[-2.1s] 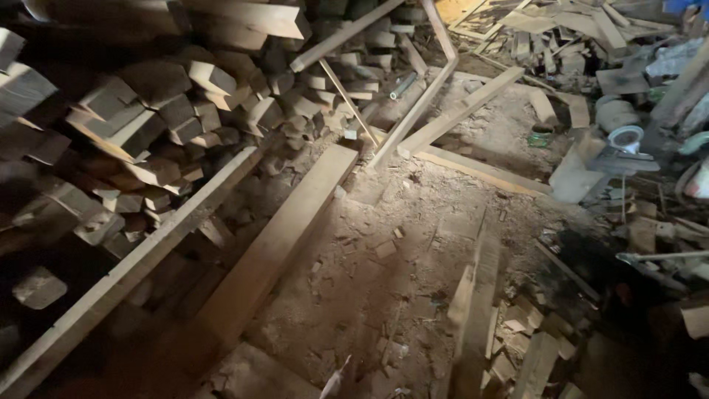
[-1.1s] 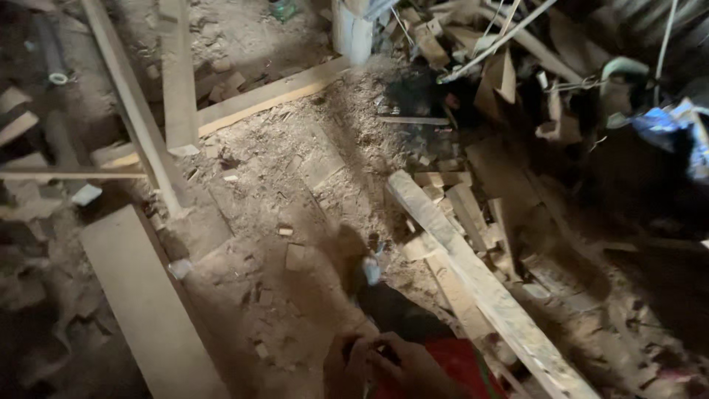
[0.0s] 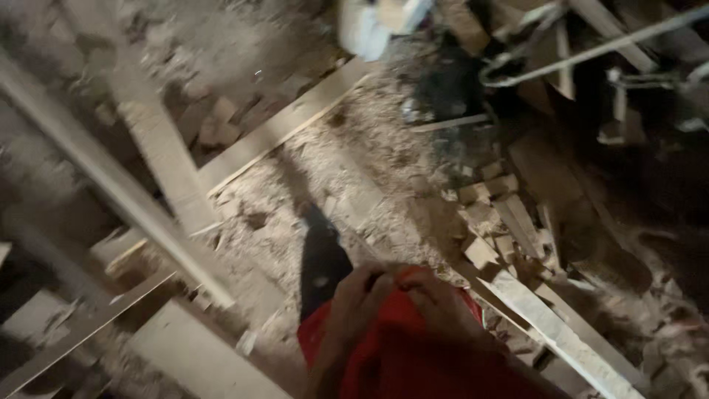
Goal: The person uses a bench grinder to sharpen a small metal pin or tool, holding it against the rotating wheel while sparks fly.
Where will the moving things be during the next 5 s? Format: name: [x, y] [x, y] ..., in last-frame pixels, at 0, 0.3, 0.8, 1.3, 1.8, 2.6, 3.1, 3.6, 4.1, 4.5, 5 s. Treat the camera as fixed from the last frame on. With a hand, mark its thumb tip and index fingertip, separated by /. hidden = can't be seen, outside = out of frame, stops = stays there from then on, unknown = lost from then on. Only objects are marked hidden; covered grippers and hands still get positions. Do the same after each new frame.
small thin metal pin: hidden [378, 251] [407, 125] [490, 30] outside outside outside outside outside outside hidden
left hand: [385, 280]/[384, 274] [361, 240]/[363, 243] [394, 99]/[398, 106] [492, 8]/[495, 1] outside outside outside outside outside outside [433, 15]/[426, 18]
right hand: [420, 299]/[415, 293] [399, 267]/[394, 265] [417, 151]/[409, 150] [490, 70]/[473, 69] [490, 38]/[486, 34] [484, 18]/[487, 19] [499, 13]/[497, 15] outside outside [474, 13]/[469, 17] [457, 61]/[465, 63]

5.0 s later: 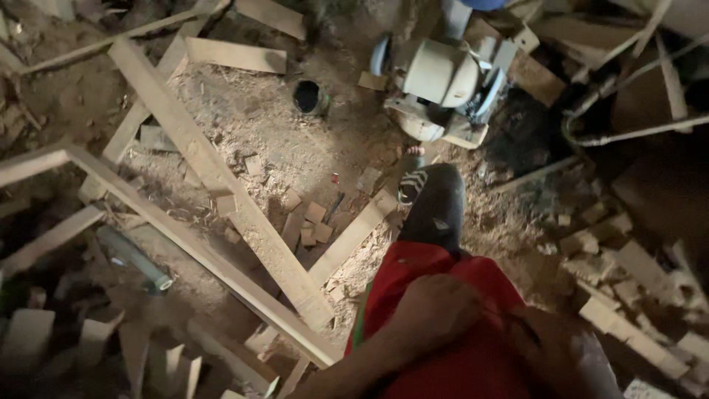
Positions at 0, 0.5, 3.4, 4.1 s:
small thin metal pin: hidden hidden [469, 262] [487, 186]
left hand: [478, 313]/[471, 305] [460, 322]/[453, 319] [446, 297]/[454, 275] [426, 192]/[415, 177]
right hand: [509, 322]/[516, 312] [498, 349]/[499, 334] [451, 277]/[450, 264] [476, 205]/[480, 199]

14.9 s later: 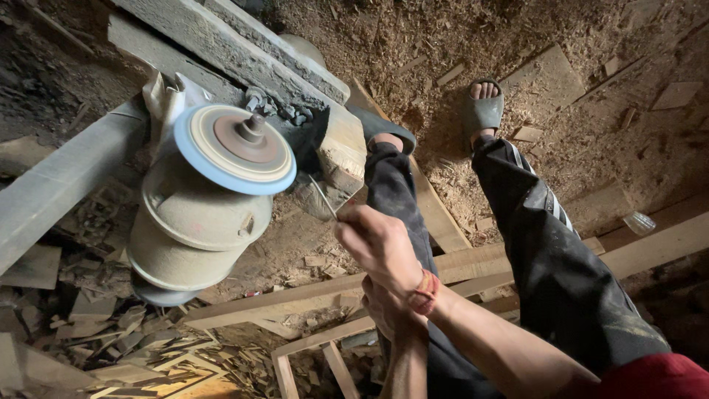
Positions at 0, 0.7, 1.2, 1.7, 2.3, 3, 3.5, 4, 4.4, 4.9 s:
small thin metal pin: [323, 196] [363, 225] [458, 328] outside outside outside [218, 307] [207, 300] [209, 294] [207, 288]
left hand: [403, 270]/[381, 260] [376, 254]/[376, 248] [421, 272]/[400, 263] outside outside outside [218, 319]/[230, 305] [211, 311]/[216, 300] [214, 302]/[216, 294] [215, 297]/[216, 291]
right hand: [340, 227]/[342, 219] [378, 256]/[373, 253] [495, 376]/[481, 360] outside outside outside/[274, 380] [338, 306]/[329, 290] [338, 298]/[328, 281] [336, 300]/[329, 284] [332, 300]/[324, 286]

